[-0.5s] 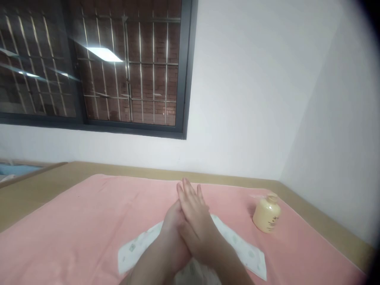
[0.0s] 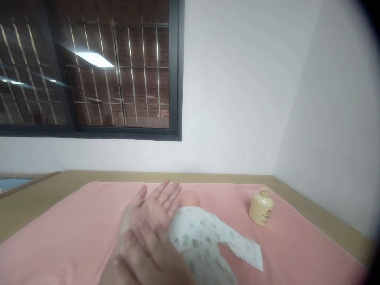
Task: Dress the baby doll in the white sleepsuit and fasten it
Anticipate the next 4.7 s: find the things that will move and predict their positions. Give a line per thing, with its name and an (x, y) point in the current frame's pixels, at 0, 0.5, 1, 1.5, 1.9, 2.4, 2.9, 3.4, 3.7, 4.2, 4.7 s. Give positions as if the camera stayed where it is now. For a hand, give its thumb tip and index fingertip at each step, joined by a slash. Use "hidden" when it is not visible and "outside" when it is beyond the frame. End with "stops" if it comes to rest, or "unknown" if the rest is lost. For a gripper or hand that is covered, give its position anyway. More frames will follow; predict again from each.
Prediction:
white patterned sleepsuit: (196, 247) (188, 257) (193, 248) (189, 253) (186, 246) (195, 247) (192, 249) (189, 243) (188, 244) (190, 245) (194, 251)

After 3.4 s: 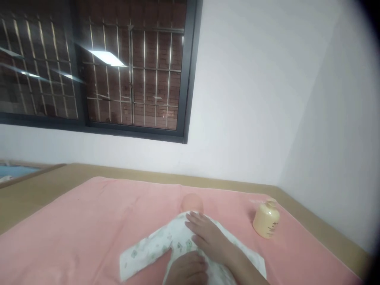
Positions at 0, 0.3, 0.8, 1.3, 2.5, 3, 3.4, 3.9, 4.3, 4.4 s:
white patterned sleepsuit: (193, 249) (192, 250) (193, 251) (198, 257) (197, 246) (196, 250) (193, 253) (195, 252) (200, 254) (199, 253)
left hand: outside/(213, 284) (206, 278)/(212, 282) (203, 277)/(213, 282) (196, 236)/(204, 240) (189, 225)/(185, 225) (190, 221)/(186, 224) (190, 213)/(188, 225) (193, 216)/(185, 224) (195, 223)/(187, 226) (193, 220)/(186, 226)
right hand: (195, 238)/(184, 225) (191, 239)/(180, 231) (190, 243)/(178, 242) (203, 239)/(200, 223) (201, 211)/(202, 222) (202, 211)/(203, 220) (200, 213)/(201, 226) stops

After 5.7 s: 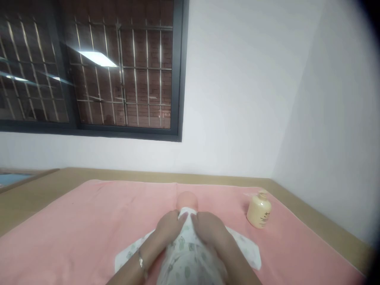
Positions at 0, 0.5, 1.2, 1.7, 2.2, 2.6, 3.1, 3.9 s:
left hand: (186, 212)/(183, 221) (186, 216)/(180, 223) (186, 212)/(181, 221) (186, 212)/(181, 221) (186, 212)/(181, 222) (185, 212)/(181, 222) (185, 212)/(181, 222) (184, 227)/(180, 225)

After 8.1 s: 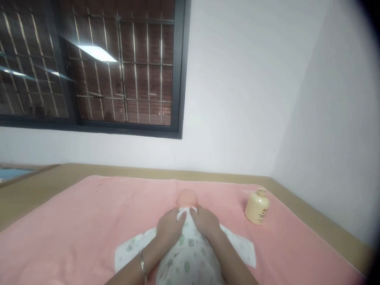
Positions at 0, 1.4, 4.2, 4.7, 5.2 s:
left hand: (183, 211)/(180, 218) (185, 212)/(183, 218) (193, 232)/(187, 222) (190, 221)/(187, 217) unknown
right hand: (192, 207)/(196, 212) (192, 208)/(195, 224) (196, 207)/(197, 221) stops

